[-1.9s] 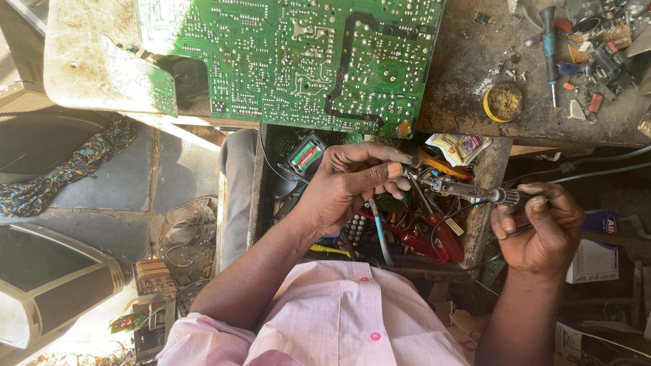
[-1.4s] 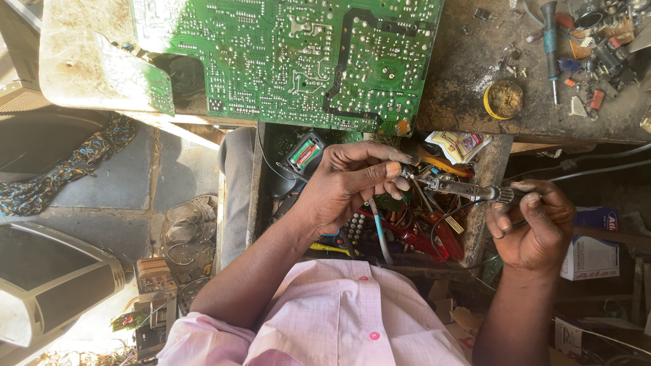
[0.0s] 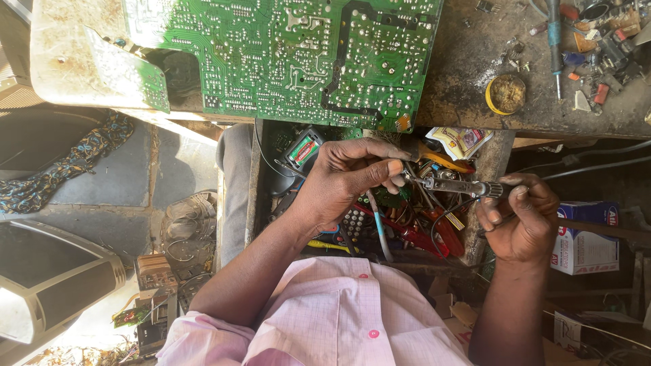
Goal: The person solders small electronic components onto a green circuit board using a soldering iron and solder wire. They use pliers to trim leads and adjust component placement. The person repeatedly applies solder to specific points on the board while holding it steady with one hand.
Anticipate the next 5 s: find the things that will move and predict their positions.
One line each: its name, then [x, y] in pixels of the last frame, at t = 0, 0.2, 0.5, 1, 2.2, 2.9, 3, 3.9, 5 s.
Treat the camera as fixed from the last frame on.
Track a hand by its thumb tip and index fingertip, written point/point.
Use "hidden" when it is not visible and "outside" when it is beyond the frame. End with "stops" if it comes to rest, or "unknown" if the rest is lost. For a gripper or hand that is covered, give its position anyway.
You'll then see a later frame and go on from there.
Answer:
soldering iron: [482, 189] [480, 189] [480, 197] [610, 176] hidden [648, 94] stops
small black and silver electronic component: [406, 170] [406, 170] [406, 170] [409, 169] [354, 156] [405, 188] [404, 191] [518, 51] [527, 106]
left hand: [394, 166]/[404, 158] [393, 165]/[405, 157] [396, 167]/[406, 157] [395, 167]/[408, 157] [344, 162]/[346, 147] [398, 195]/[407, 177] [396, 197]/[401, 171] [359, 179]/[359, 164] [389, 182]/[389, 170]
right hand: [522, 191]/[509, 188] [520, 191]/[509, 187] [519, 195]/[503, 194] [646, 213]/[634, 212] [581, 133]/[579, 130] [407, 200]/[413, 175] [407, 202]/[406, 179] [535, 47]/[523, 41] [540, 110]/[533, 102]

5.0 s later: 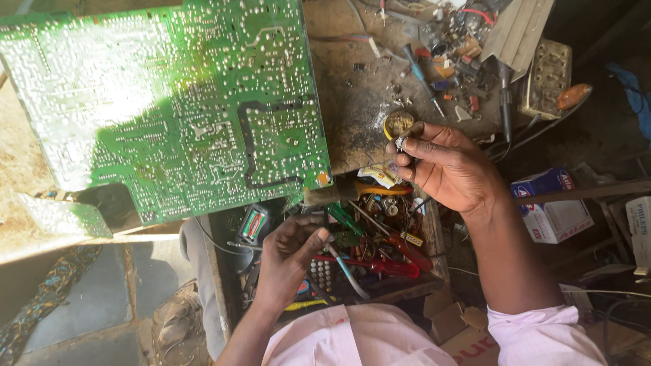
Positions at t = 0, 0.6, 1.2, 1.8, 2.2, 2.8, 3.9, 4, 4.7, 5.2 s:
round yellow flux tin: [400, 125] [400, 125] [400, 125] [400, 125] [400, 125] [400, 125] [353, 199] [351, 201] [384, 130] [384, 130]
small black and silver electronic component: [401, 143] [379, 189] [359, 213] [355, 210] [351, 211] [340, 206] [341, 203] [340, 202] [334, 205] [318, 189]
left hand: [324, 235]/[324, 222] [348, 225]/[345, 214] [352, 222]/[349, 213] [344, 219]/[347, 213] [342, 220]/[340, 214] [334, 212]/[338, 196] [339, 212]/[336, 202] [338, 212]/[335, 202] [331, 215]/[332, 210] [309, 203]/[312, 190]
right hand: [411, 144]/[404, 140] [390, 192]/[381, 179] [365, 217]/[365, 204] [367, 214]/[364, 202] [361, 218]/[359, 205] [382, 150]/[421, 118] [353, 216]/[355, 186] [351, 219]/[354, 191] [406, 95]/[393, 88] [503, 136]/[511, 127]

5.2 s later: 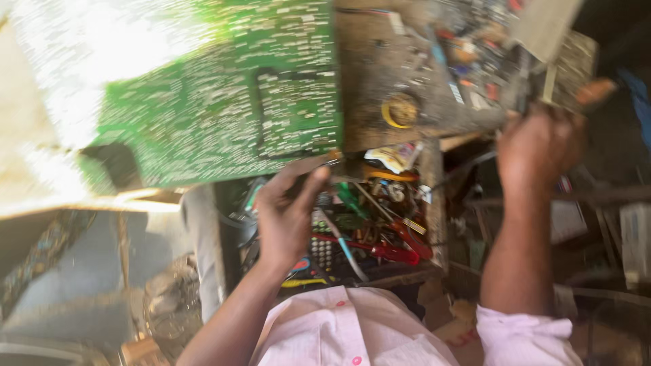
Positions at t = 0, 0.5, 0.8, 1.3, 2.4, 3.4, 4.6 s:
soldering iron: [523, 89] [568, 121] [521, 152] [440, 165] [424, 168] [425, 170] [436, 174]
small black and silver electronic component: [332, 163] [320, 131] [320, 127] [316, 125] [318, 124] [318, 126] [316, 129]
left hand: [322, 176]/[325, 164] [314, 136]/[321, 120] [312, 128]/[322, 116] [309, 134]/[314, 123] [312, 137]/[315, 126] [314, 138]/[316, 133] [313, 142]/[313, 133]
right hand: [521, 126]/[530, 118] [580, 162]/[580, 155] [549, 173]/[553, 170] [461, 183]/[475, 176] [443, 188]/[455, 183] [444, 187]/[459, 181] [460, 190]/[474, 186]

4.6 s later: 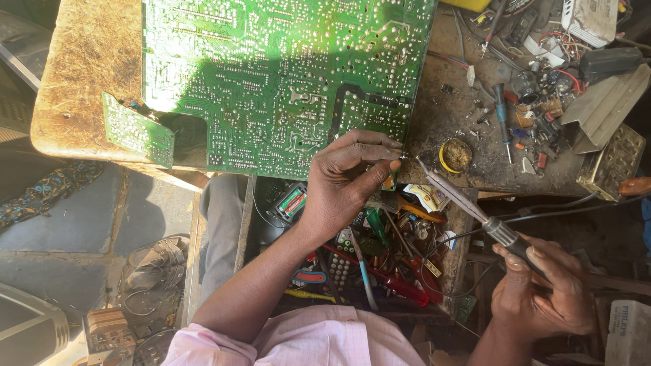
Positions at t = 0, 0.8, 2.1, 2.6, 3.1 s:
soldering iron: [494, 227] [606, 209] [590, 156] stops
round yellow flux tin: [456, 156] [456, 156] [466, 157] [486, 152] [486, 152]
small black and silver electronic component: [402, 157] [403, 154] [406, 157] [395, 147] [394, 146]
left hand: [393, 167]/[399, 159] [399, 163]/[400, 153] [403, 164]/[401, 157] [393, 153]/[388, 150] [394, 153]/[390, 146]
right hand: [517, 249]/[534, 249] [612, 235]/[629, 230] [454, 161]/[504, 138] [511, 130]/[519, 117] [494, 121]/[498, 108]

